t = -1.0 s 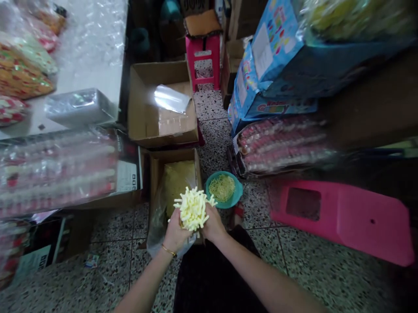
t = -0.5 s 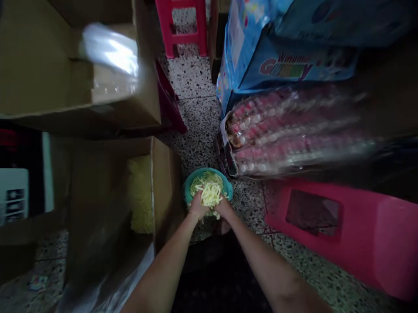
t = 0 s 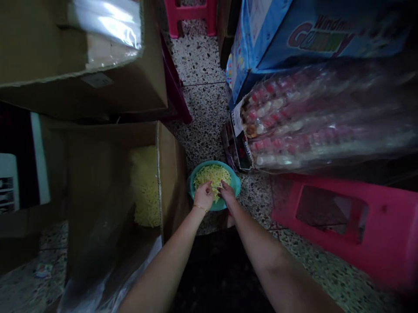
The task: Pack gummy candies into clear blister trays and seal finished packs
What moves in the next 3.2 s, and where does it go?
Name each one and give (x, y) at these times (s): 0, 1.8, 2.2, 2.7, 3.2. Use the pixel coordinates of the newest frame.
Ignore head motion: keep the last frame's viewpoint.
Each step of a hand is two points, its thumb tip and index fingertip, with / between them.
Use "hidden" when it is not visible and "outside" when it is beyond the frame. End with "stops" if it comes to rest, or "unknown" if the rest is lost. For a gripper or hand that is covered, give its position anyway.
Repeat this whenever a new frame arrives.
handful of yellow candy sticks: hidden (159, 205) (160, 205) (159, 211) (141, 226)
left hand: (213, 193)/(214, 182) (154, 210)/(147, 203) (159, 215)/(152, 203) unknown
right hand: (217, 187)/(218, 179) (165, 209)/(174, 198) (160, 214)/(164, 201) (159, 216)/(160, 203) (141, 236)/(146, 215)

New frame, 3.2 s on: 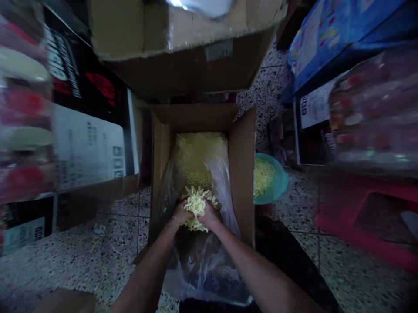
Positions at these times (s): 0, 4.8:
left hand: (194, 214)/(194, 201) (195, 199)/(189, 185)

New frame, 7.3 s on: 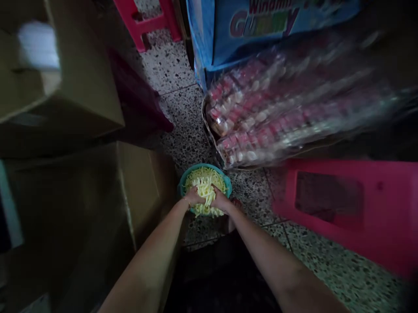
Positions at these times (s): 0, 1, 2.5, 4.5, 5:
teal plastic basket: (205, 187) (205, 187) (205, 187) (214, 205) outside
clear plastic liner bag of yellow candy: (113, 245) (113, 245) hidden hidden (79, 226)
left hand: (207, 202)/(206, 188) (198, 203)/(195, 194) unknown
right hand: (206, 204)/(209, 182) (206, 198)/(203, 191) (205, 211)/(207, 203) (234, 199)/(234, 193) outside/(262, 258)

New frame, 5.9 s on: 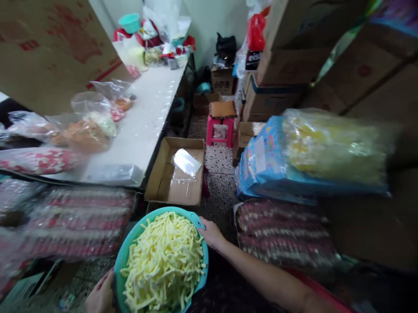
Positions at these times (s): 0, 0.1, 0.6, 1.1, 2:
teal plastic basket: (163, 263) (165, 250) (170, 198) (174, 181) (181, 138)
left hand: (115, 268)/(116, 269) (121, 255)/(121, 255) (130, 211)/(131, 210) (140, 207)/(138, 209) (158, 160)/(156, 165)
right hand: (199, 228)/(194, 217) (197, 215)/(191, 206) (185, 170)/(187, 168) (181, 151)/(176, 150) (178, 120)/(178, 124)

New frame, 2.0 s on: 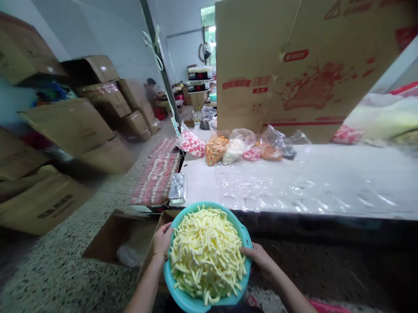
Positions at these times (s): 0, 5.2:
left hand: (173, 225)/(173, 222) (369, 209)/(352, 214)

